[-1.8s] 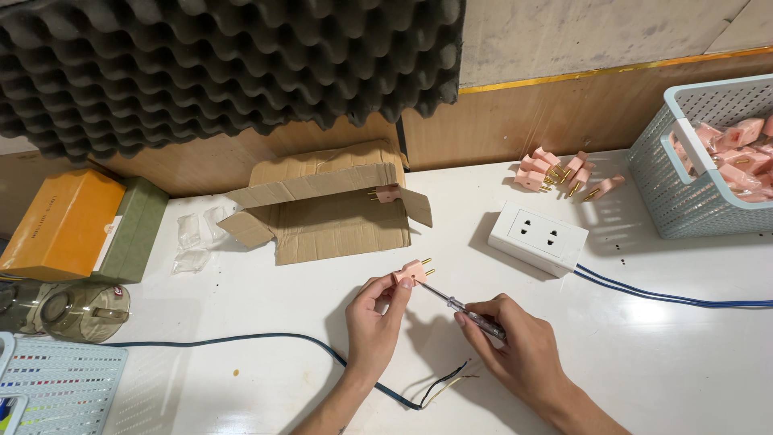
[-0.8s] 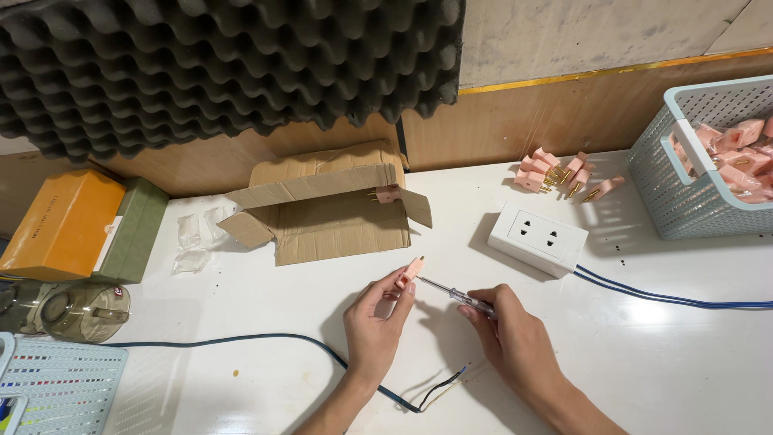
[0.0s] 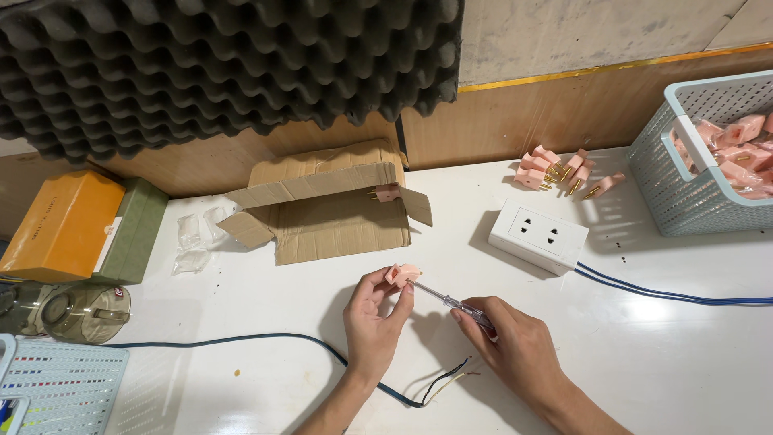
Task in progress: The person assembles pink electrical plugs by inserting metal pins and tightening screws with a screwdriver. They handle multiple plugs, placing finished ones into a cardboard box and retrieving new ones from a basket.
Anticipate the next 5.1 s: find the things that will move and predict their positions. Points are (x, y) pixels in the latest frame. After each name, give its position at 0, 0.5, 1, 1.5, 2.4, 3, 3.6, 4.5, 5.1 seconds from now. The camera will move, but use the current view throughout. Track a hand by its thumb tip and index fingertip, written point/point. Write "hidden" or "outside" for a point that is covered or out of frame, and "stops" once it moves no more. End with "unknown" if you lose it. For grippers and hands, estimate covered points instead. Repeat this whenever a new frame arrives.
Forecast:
right hand: (460, 318)/(469, 311) (461, 321)/(467, 310) (453, 328)/(469, 304) (458, 322)/(468, 313) (460, 326)/(483, 328) (460, 321)/(473, 321) (459, 320)/(475, 315) (460, 317)/(459, 316) (460, 323)/(473, 317)

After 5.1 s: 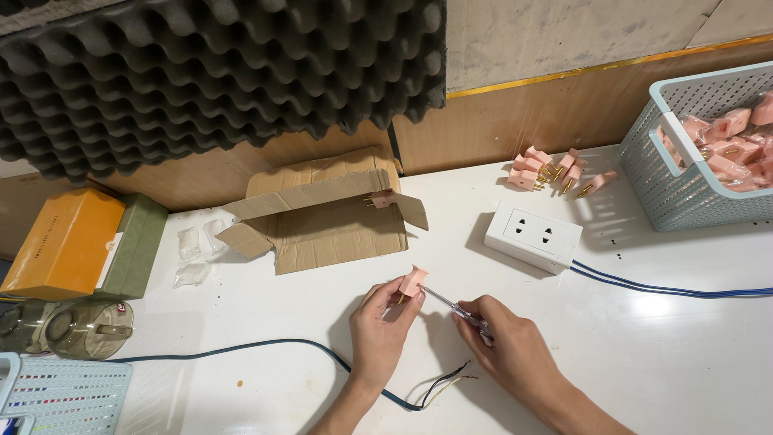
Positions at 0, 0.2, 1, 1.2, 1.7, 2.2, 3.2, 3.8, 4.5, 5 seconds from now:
pink two-pin plug: (412, 283) (413, 283) (418, 288) (418, 287) (384, 272) (421, 296) (366, 209) (366, 210) hidden hidden
clear-handled tester screwdriver: (460, 312) (459, 312) (462, 315) (461, 313) (466, 293) (472, 288) (476, 280) (478, 283) (476, 286) (472, 289)
left hand: (419, 297)/(411, 281) (420, 297)/(416, 284) (422, 300)/(418, 286) (422, 301)/(416, 286) (389, 282)/(385, 272) (419, 307)/(412, 289) (379, 218)/(362, 216) (374, 216)/(364, 219) (372, 237)/(357, 217) (359, 284)/(351, 289)
right hand: (460, 326)/(472, 320) (462, 320)/(463, 310) (464, 317)/(462, 326) (465, 308)/(459, 332) (469, 304)/(464, 293) (448, 317)/(450, 280) (465, 296)/(456, 277) (466, 292)/(459, 278) (467, 297)/(458, 280) (467, 301)/(456, 293)

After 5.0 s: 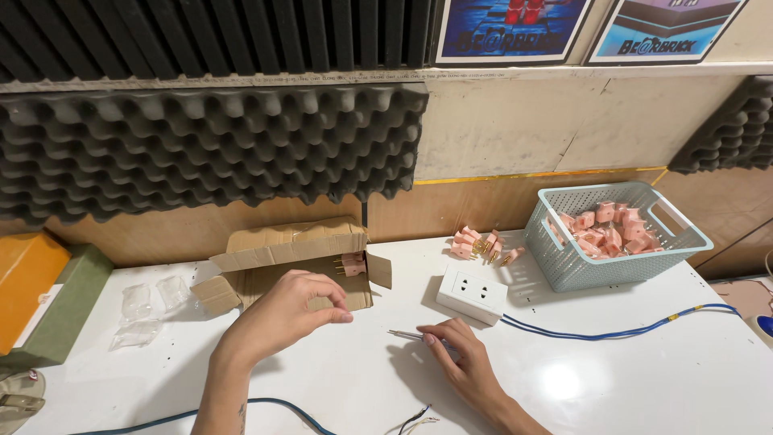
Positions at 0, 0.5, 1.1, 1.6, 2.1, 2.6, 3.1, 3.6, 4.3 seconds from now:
left hand: (350, 316)/(340, 323) (322, 270)/(343, 261) (430, 313)/(439, 320) unknown
right hand: (429, 339)/(419, 334) (441, 337)/(428, 368) (410, 357)/(387, 322) unknown

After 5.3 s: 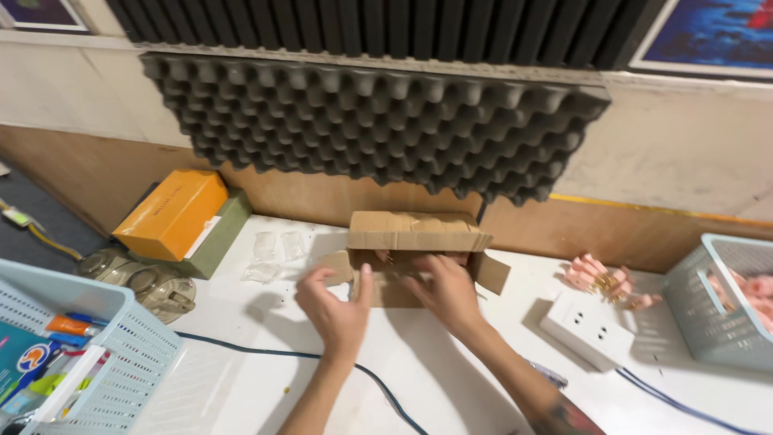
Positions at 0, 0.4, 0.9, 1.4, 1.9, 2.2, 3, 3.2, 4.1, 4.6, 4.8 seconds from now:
left hand: (365, 270)/(338, 277) (355, 265)/(312, 255) (356, 270)/(325, 255) (361, 269)/(321, 254) (345, 271)/(304, 254) (373, 298)/(347, 280) (422, 320)/(426, 309) (424, 322)/(429, 313) unknown
right hand: (406, 280)/(417, 264) (377, 250)/(387, 235) (373, 243)/(380, 244) (369, 260)/(387, 258) (452, 367)/(451, 348) (649, 359)/(645, 344) (667, 354)/(660, 333) (665, 353)/(657, 333) unknown

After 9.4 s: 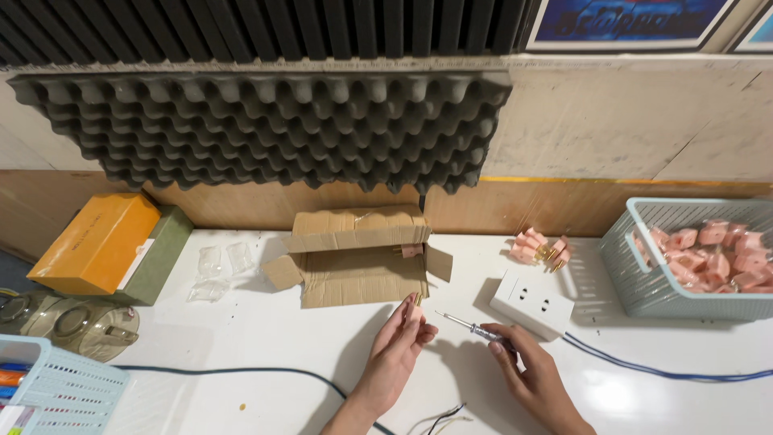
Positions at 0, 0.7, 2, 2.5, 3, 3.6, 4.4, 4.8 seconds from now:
clear-handled tester screwdriver: (478, 330) (477, 349) (466, 354) (470, 349) (477, 364) (479, 356) (480, 359) (484, 351)
pink two-pin plug: (413, 312) (423, 318) (425, 321) (428, 323) (434, 331) (437, 331) stops
left hand: (415, 323)/(419, 297) (412, 313)/(438, 328) (422, 323)/(437, 329) (424, 322)/(442, 334) (424, 324)/(448, 326) (428, 324)/(455, 345) stops
right hand: (494, 348)/(485, 332) (480, 360)/(481, 346) (473, 366)/(467, 366) (481, 358)/(474, 349) (487, 384)/(485, 363) (499, 376)/(496, 359) (507, 378)/(507, 360) (519, 374)/(516, 343)

